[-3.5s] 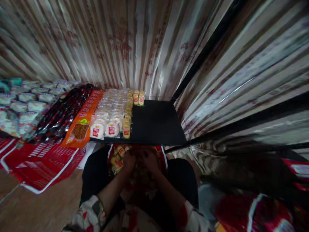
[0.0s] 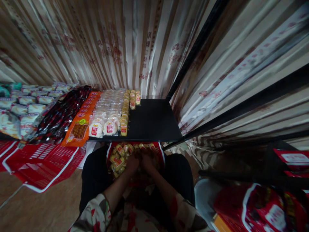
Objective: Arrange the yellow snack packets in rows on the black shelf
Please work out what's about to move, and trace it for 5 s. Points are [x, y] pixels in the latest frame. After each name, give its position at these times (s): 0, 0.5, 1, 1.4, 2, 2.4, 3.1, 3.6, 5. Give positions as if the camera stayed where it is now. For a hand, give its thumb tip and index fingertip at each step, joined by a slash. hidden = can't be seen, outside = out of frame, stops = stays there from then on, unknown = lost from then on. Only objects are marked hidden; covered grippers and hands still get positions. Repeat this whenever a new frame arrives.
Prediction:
yellow snack packet with red label: hidden hidden [144, 157] [150, 145] [145, 116] [142, 104] [139, 101] stops
left hand: [137, 157]/[139, 156] [139, 157]/[142, 153] [141, 160]/[143, 152] [147, 150]/[148, 146] [144, 124]/[141, 118] [143, 112]/[140, 109] [139, 109]/[138, 106] [139, 109]/[138, 107] unknown
right hand: [139, 156]/[136, 156] [141, 156]/[141, 157] [146, 156]/[147, 158] [150, 149]/[150, 145] [147, 120]/[145, 118] [144, 109]/[143, 106] [140, 105]/[140, 102] [140, 106]/[141, 102] [151, 165]/[149, 162]

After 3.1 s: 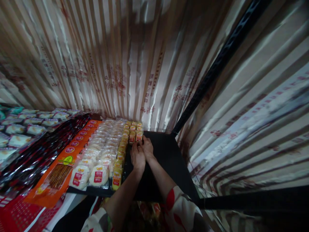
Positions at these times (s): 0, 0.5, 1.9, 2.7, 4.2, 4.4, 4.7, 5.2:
yellow snack packet with red label: hidden hidden hidden outside [131, 143] stops
right hand: [140, 141]/[140, 136] [140, 142]/[142, 137] outside outside [134, 147]/[134, 143] [133, 145]/[134, 144] [134, 147]/[134, 145] [138, 142]/[136, 139]

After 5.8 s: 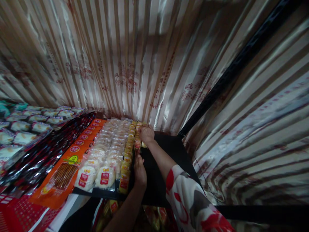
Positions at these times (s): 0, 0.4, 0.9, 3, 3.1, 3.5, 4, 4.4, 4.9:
yellow snack packet with red label: hidden hidden hidden hidden hidden [160, 225] [153, 173] [141, 150] [138, 146]
left hand: [138, 156]/[140, 149] [139, 154]/[140, 148] [140, 151]/[140, 145] [150, 221]/[149, 211] [153, 230]/[152, 217] outside/[157, 225] [150, 196]/[149, 182] [144, 168]/[142, 158] [140, 159]/[141, 152]

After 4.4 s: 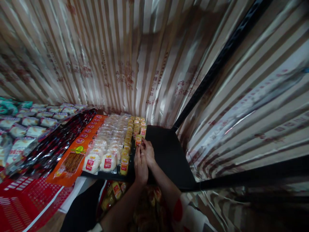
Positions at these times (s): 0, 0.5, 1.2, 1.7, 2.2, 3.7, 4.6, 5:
left hand: [141, 154]/[140, 147] [138, 148]/[139, 143] [141, 149]/[140, 144] [141, 146]/[139, 141] [142, 147]/[140, 142] [143, 148]/[141, 141] [141, 147]/[139, 141] [143, 149]/[142, 143]
right hand: [141, 145]/[140, 140] [139, 141]/[139, 136] [140, 124]/[138, 124] [140, 123]/[138, 123] [150, 128]/[148, 127] [145, 131]/[146, 127] [139, 141]/[137, 135] [147, 146]/[143, 142]

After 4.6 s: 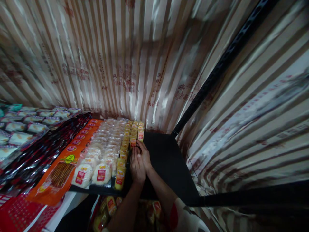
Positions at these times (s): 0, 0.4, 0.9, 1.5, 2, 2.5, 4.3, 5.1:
yellow snack packet with red label: hidden hidden hidden hidden [142, 231] [143, 219] [139, 140] [138, 138]
left hand: [138, 155]/[137, 148] [140, 158]/[140, 151] [140, 224]/[145, 217] outside outside outside [141, 150]/[141, 145] unknown
right hand: [137, 148]/[134, 141] [145, 154]/[141, 149] [148, 220]/[141, 212] outside outside outside [142, 143]/[142, 139] [146, 156]/[146, 150]

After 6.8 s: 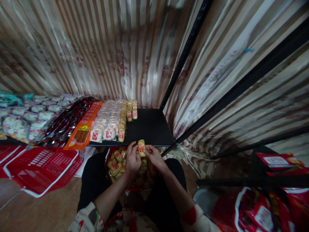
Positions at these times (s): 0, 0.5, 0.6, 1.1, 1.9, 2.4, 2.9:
yellow snack packet with red label: [141, 148] [140, 126] [138, 122] [135, 114] stops
left hand: [136, 152]/[139, 146] [140, 135]/[141, 130] [140, 131]/[140, 127] [137, 123]/[137, 120] [136, 123]/[137, 120] [137, 123]/[137, 120] [140, 132]/[143, 129]
right hand: [142, 150]/[143, 148] [141, 129]/[141, 127] [140, 126]/[141, 124] [137, 118]/[137, 116] [139, 115]/[139, 113] [139, 110]/[136, 110] [144, 125]/[142, 123]

